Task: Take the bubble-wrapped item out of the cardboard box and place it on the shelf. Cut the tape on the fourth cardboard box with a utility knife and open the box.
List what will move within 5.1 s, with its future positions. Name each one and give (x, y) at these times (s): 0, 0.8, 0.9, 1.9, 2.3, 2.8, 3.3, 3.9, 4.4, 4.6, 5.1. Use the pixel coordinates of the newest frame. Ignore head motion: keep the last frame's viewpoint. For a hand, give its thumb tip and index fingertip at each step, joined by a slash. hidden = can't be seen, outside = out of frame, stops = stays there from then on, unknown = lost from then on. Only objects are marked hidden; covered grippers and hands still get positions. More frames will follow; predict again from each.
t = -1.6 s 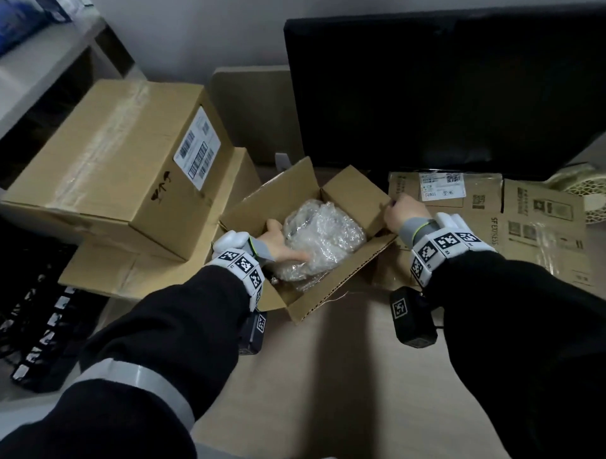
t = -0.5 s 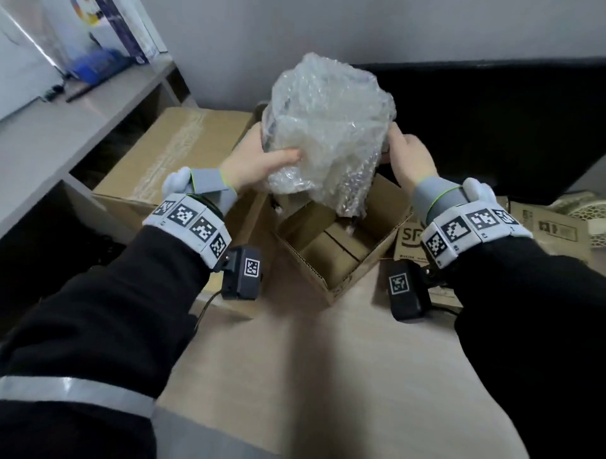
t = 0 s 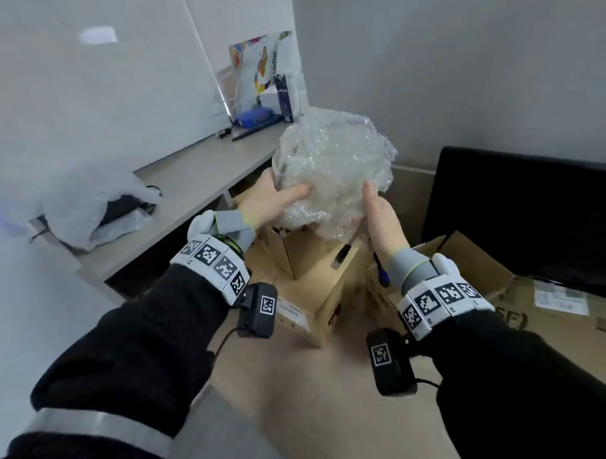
bubble-wrapped item: (333, 170) (194, 125) (191, 128) (165, 163) (175, 162) (175, 162) hidden hidden hidden hidden hidden
small SF cardboard box: (431, 279) (431, 279) (431, 279) (431, 279) (431, 279) (431, 279) (438, 291) (422, 291) (406, 287) (400, 289) (401, 281)
blue utility knife: (380, 267) (232, 187) (230, 180) (220, 143) (216, 129) (365, 194) (509, 299) (522, 367) (490, 344) (476, 341) (480, 393)
left hand: (318, 185)/(295, 161) (159, 145)/(137, 134) (164, 144)/(138, 137) (167, 166)/(166, 158) (165, 148)/(159, 121) (326, 174)/(348, 156) (459, 317)/(455, 295) (431, 277)/(431, 279) (390, 266)/(395, 259) (379, 276)/(384, 227) (416, 342)/(453, 311)
right hand: (360, 175)/(347, 198) (196, 135)/(209, 149) (200, 145)/(202, 147) (192, 156)/(204, 162) (203, 138)/(209, 136) (347, 199)/(343, 203) (483, 298)/(489, 305) (502, 299)/(506, 318) (456, 285)/(457, 303) (442, 299)/(450, 312) (466, 347)/(459, 348)

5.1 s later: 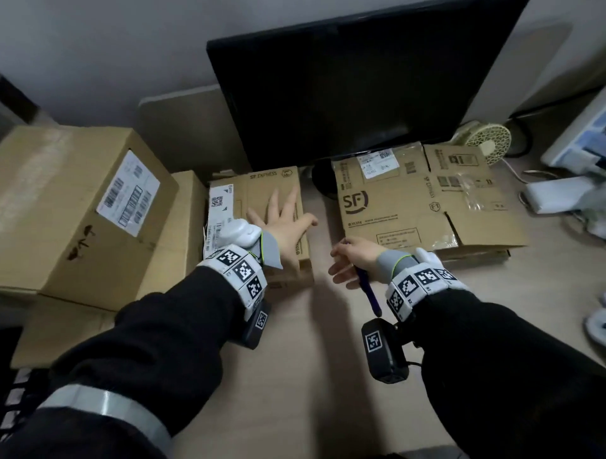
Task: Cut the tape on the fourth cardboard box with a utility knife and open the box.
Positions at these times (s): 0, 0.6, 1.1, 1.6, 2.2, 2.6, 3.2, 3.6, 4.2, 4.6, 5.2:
small SF cardboard box: (260, 222) (257, 232) (255, 238) (272, 243) (278, 217) (297, 231) (302, 231) (301, 249) (305, 252) (320, 244) (310, 250)
blue utility knife: (365, 282) (332, 300) (323, 305) (341, 299) (367, 273) (372, 251) (396, 265) (386, 284) (373, 281) (388, 282) (383, 279)
left hand: (301, 277)/(315, 227) (295, 266)/(297, 252) (298, 261)/(267, 246) (288, 257)/(249, 226) (270, 213)/(228, 201) (272, 248)/(232, 228) (327, 244)/(314, 199) (312, 241)/(268, 215) (325, 247)/(309, 201) (344, 212)/(318, 201) (342, 221)/(313, 210)
right hand: (339, 251)/(335, 256) (317, 265)/(314, 270) (308, 276)/(306, 283) (322, 266)/(318, 282) (333, 232)/(340, 240) (339, 213)/(342, 221) (380, 223)/(381, 222) (366, 243)/(364, 253) (353, 235)/(358, 245) (376, 238)/(379, 245) (363, 231)/(367, 240)

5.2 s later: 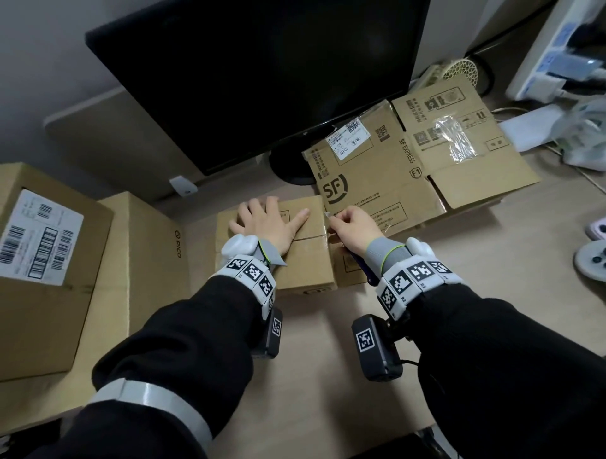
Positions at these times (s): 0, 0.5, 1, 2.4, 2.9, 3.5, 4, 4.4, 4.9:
small SF cardboard box: (279, 246) (279, 247) (278, 248) (288, 285) (273, 291) (300, 290) stops
blue utility knife: (360, 260) (358, 257) (361, 258) (343, 253) (343, 261) (358, 234) (334, 227) stops
left hand: (305, 209)/(274, 202) (305, 209)/(273, 202) (304, 210)/(274, 203) (287, 265)/(261, 209) (242, 257)/(202, 244) (315, 262)/(281, 207) (314, 259)/(289, 214) stops
right hand: (329, 214)/(336, 223) (328, 211)/(335, 219) (324, 218)/(330, 225) (308, 232)/(313, 234) (313, 259)/(316, 262) (331, 220)/(335, 222) (308, 219)/(317, 229) (305, 220)/(309, 227) (308, 222)/(309, 224)

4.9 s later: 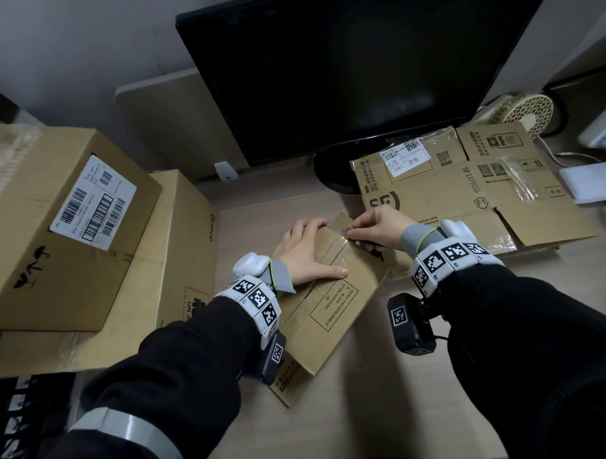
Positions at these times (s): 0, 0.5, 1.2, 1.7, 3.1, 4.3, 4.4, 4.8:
small SF cardboard box: (324, 295) (323, 296) (300, 291) (296, 295) (304, 257) (308, 243) stops
blue utility knife: (367, 242) (373, 248) (363, 227) (310, 265) (342, 300) (353, 225) (353, 230) (353, 235)
left hand: (347, 271)/(326, 220) (346, 268)/(326, 219) (312, 252)/(280, 227) (276, 237)/(261, 234) (274, 210)/(260, 212) (310, 225)/(272, 195) (310, 226)/(272, 194) (308, 231)/(263, 200)
right hand: (345, 234)/(347, 236) (366, 250)/(365, 251) (359, 227)/(357, 223) (289, 241)/(297, 240) (315, 288)/(321, 279) (336, 238)/(350, 227) (335, 248)/(355, 232) (333, 258)/(355, 230)

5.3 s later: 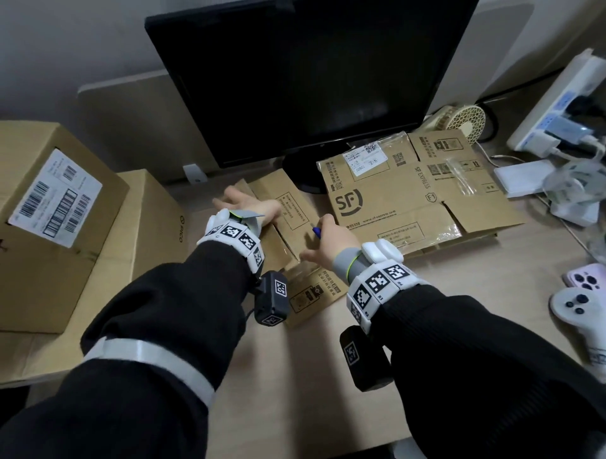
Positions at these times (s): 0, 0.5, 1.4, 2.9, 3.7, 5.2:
small SF cardboard box: (282, 232) (260, 237) (291, 212) (241, 285) (233, 250) (276, 230)
blue utility knife: (319, 234) (305, 221) (388, 179) (316, 254) (313, 222) (338, 178)
left hand: (276, 218)/(238, 199) (221, 225)/(199, 216) (300, 257)/(269, 215) (244, 373)/(246, 343) (190, 237)/(201, 237) (285, 280)/(270, 267)
right hand: (301, 255)/(323, 229) (288, 241)/(314, 242) (342, 139)/(352, 155) (276, 260)/(319, 262) (269, 229)/(313, 228) (316, 189)/(334, 190)

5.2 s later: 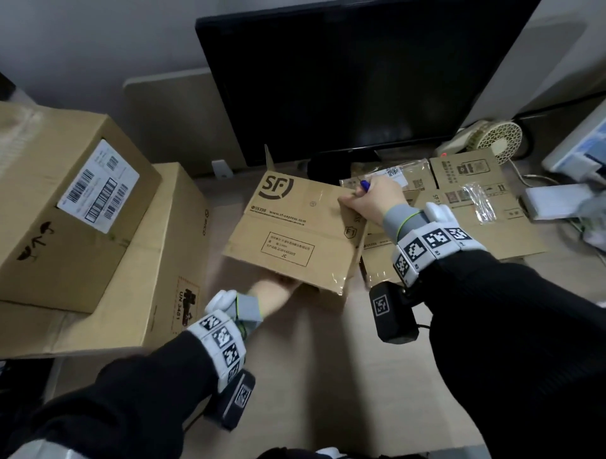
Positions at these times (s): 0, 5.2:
small SF cardboard box: (298, 232) (248, 269)
blue utility knife: (365, 186) (296, 247)
right hand: (342, 196)/(361, 198) (277, 257)/(296, 262)

